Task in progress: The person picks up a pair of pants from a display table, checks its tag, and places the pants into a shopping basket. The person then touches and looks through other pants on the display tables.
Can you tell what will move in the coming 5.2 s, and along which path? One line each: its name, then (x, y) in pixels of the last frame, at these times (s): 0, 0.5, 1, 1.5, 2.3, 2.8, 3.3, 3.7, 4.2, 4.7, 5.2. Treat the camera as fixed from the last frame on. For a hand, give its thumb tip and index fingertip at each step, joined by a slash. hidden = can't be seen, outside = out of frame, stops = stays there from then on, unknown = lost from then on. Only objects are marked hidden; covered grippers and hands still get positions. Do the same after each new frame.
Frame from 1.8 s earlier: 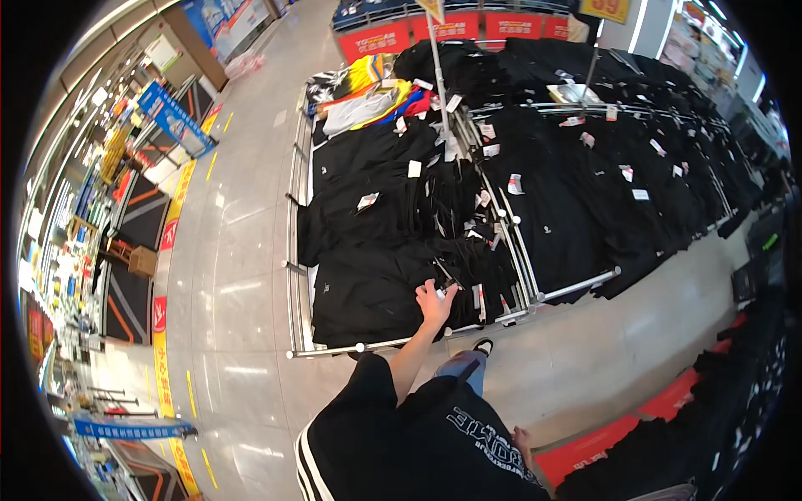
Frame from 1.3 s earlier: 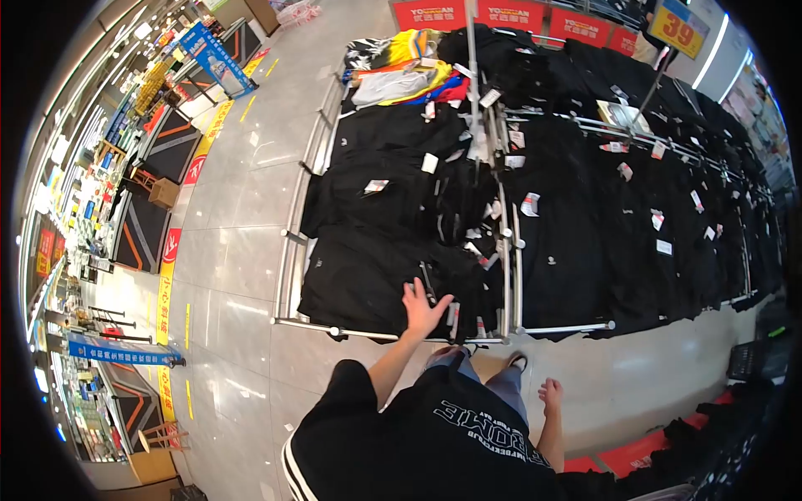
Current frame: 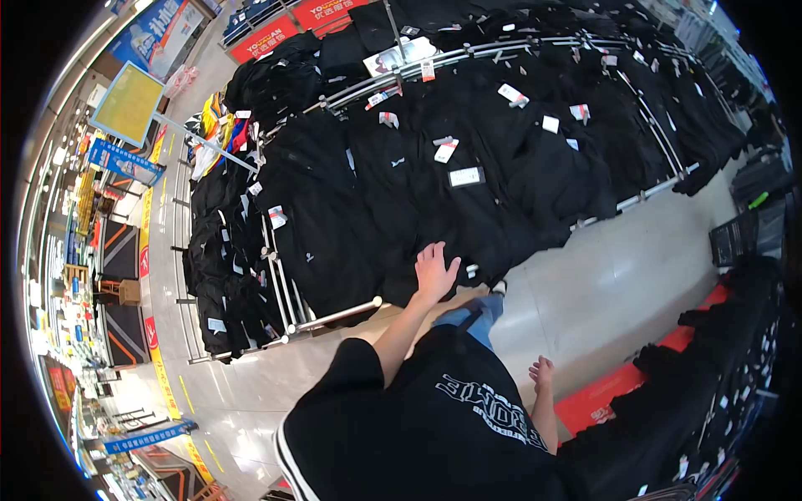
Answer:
black sweatpants with white sport logo: (459, 200) (459, 200) (459, 200) (459, 217) (468, 212) (465, 210) (471, 207) (474, 225) (594, 261) (649, 257) (735, 280)
left hand: (457, 259)/(442, 244) (454, 245)/(446, 242) (486, 220)/(468, 224) (449, 237)/(444, 243) (485, 229)/(463, 226) (463, 222)/(440, 224) (484, 163)/(461, 166) (447, 182)/(446, 180) (614, 294)/(616, 267) (681, 303)/(683, 279) (736, 266)/(731, 245)
right hand: (540, 355)/(540, 357) (603, 303)/(602, 306) (612, 254)/(611, 257) (611, 251)/(610, 255) (608, 257)/(605, 260) (610, 257)/(608, 260) (624, 279)/(622, 283) (624, 273)/(622, 275) (645, 302)/(620, 225) (658, 315)/(651, 274) (759, 282)/(754, 263)

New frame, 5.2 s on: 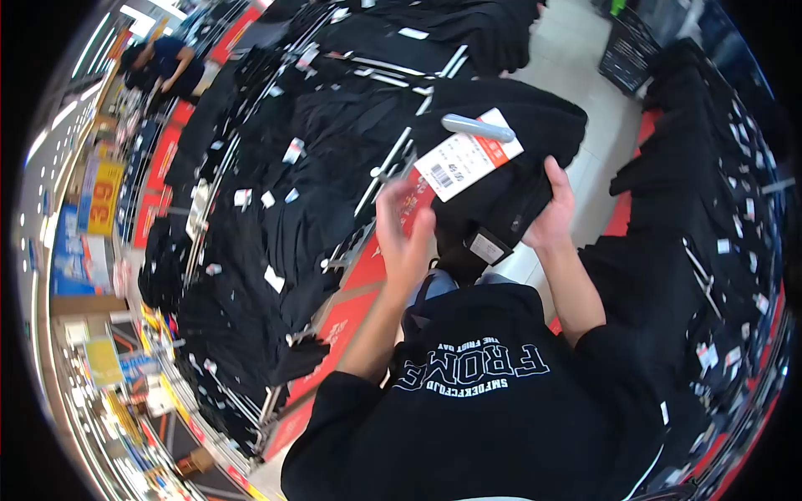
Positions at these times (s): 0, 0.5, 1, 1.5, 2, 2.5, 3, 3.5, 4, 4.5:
black sweatpants with white sport logo: (508, 188) (568, 62) (597, 9) (620, 5) (673, 29) (687, 23) (701, 35) stops
left hand: (428, 209)/(408, 183) outside outside (640, 60)/(637, 67) (669, 72)/(667, 77) (682, 49)/(680, 53) (699, 55)/(697, 59) (700, 54)/(701, 59) (699, 33)/(698, 35) (701, 35)/(697, 36)
right hand: (554, 156)/(498, 146) (639, 60)/(619, 48) (643, 19)/(641, 18) (659, 1)/(639, 11) (699, 25)/(687, 22) (706, 23)/(701, 22) (715, 40)/(709, 36) (712, 47)/(706, 43) (716, 59)/(710, 54) (721, 63)/(716, 58)

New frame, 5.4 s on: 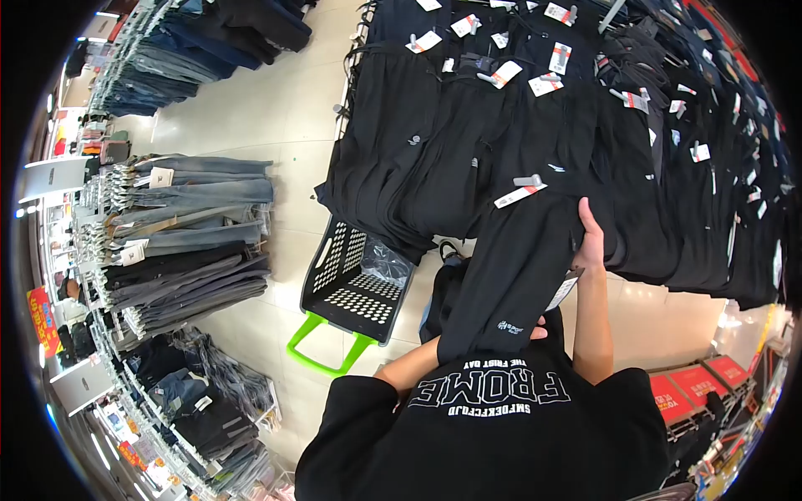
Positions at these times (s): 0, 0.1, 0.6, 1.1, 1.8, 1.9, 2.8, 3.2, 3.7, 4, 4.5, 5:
black sweatpants with white sport logo: (505, 282) (518, 285) (565, 318) (650, 322) (696, 336) (702, 327) (744, 310) (763, 328) (781, 304) (788, 277) (746, 262) (764, 318)
left hand: (544, 335)/(542, 325) (548, 341)/(547, 332) (573, 368)/(573, 365) (656, 368)/(648, 363) (700, 369)/(694, 374) (709, 356)/(703, 362) (743, 336)/(739, 336) (752, 345)/(750, 340) (774, 286)/(773, 294) unknown
right hand: (584, 199)/(549, 200) (605, 208)/(568, 203) (645, 290)/(625, 269) (696, 299)/(683, 281) (714, 347)/(714, 329) (720, 335)/(717, 318) (758, 308)/(755, 293) (775, 339)/(778, 324) unknown

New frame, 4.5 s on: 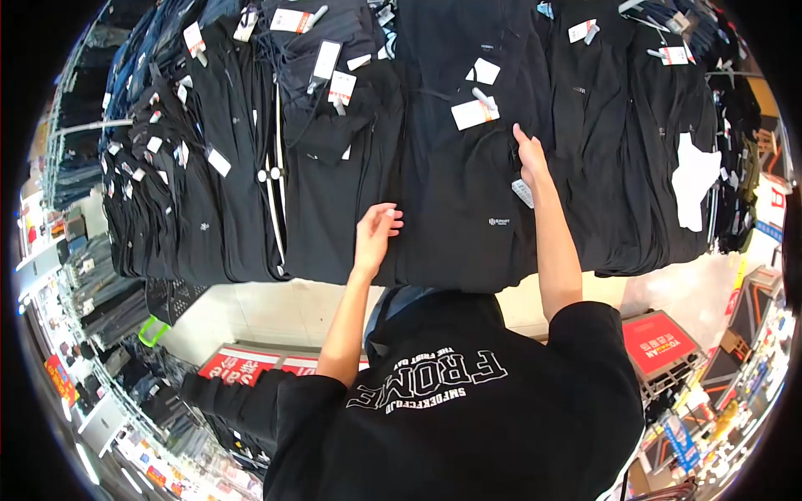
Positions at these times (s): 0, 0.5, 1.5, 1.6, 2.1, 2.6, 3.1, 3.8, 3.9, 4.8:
black sweatpants with white sport logo: (479, 207) (337, 367) (225, 435) (217, 435) (192, 418) (183, 423) (174, 428) (193, 431) (195, 433) (214, 413)
left hand: (390, 211)/(396, 206) (305, 335)/(304, 325) (229, 419)/(227, 412) (222, 420)/(220, 413) (197, 412)/(195, 405) (189, 420)/(188, 415) (209, 423)/(212, 423) (252, 422)/(255, 421) (255, 424)/(258, 423) (256, 445)/(262, 449)
right hand: (516, 127)/(513, 131) (343, 402)/(317, 380) (203, 449)/(204, 445) (197, 449)/(199, 445) (178, 425)/(177, 421) (171, 428)/(172, 426) (169, 427)/(171, 426) (183, 434)/(184, 430) (185, 435)/(186, 432) (224, 420)/(224, 417)

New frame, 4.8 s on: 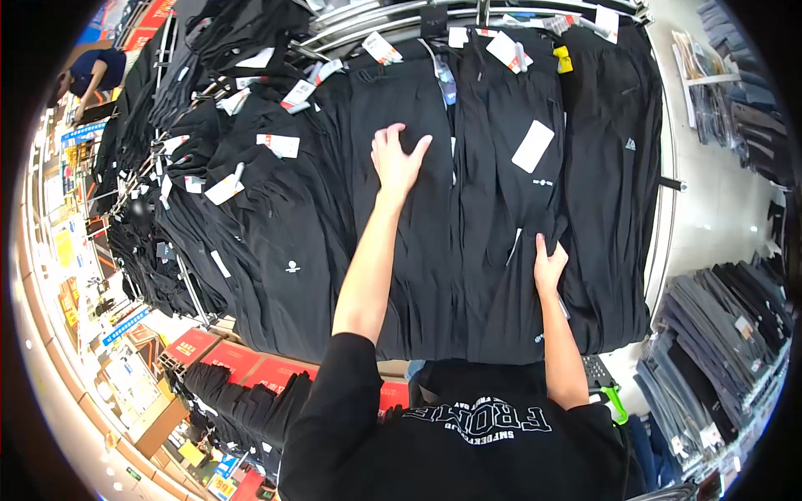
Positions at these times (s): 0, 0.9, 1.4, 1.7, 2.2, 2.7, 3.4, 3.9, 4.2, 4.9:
left hand: (424, 139)/(402, 127) (407, 154)/(382, 148) (391, 201)/(392, 203) (386, 202)/(390, 199) (410, 236)/(396, 229) (395, 254)/(401, 264) (387, 100)/(379, 99) (400, 99)/(375, 108) (377, 102)/(369, 108) (395, 81)/(390, 90)

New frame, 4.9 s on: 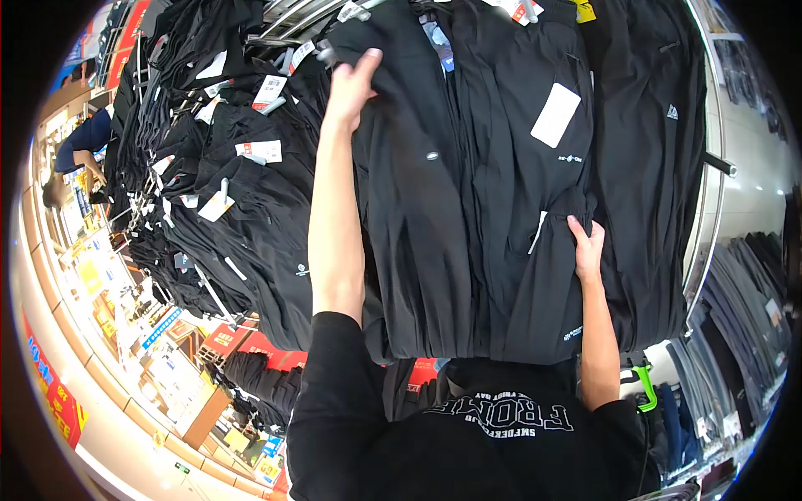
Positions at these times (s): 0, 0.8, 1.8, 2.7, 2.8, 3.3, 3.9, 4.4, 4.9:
black sweatpants with white sport logo: (549, 298) (552, 292) (551, 297) (549, 297) (549, 297) (557, 332) outside outside outside
left hand: (374, 56)/(372, 66) (380, 140)/(371, 132) (427, 181)/(415, 189) (389, 204)/(359, 206) (402, 217)/(375, 219) (438, 291)/(430, 290) (407, 481)/(413, 444) (366, 498)/(337, 484) outside/(362, 493)
right hand: (572, 218)/(566, 223) (571, 217)/(566, 217) (572, 219)/(566, 223) (571, 218)/(566, 221) (571, 219)/(566, 223) (591, 275)/(587, 284) outside outside outside

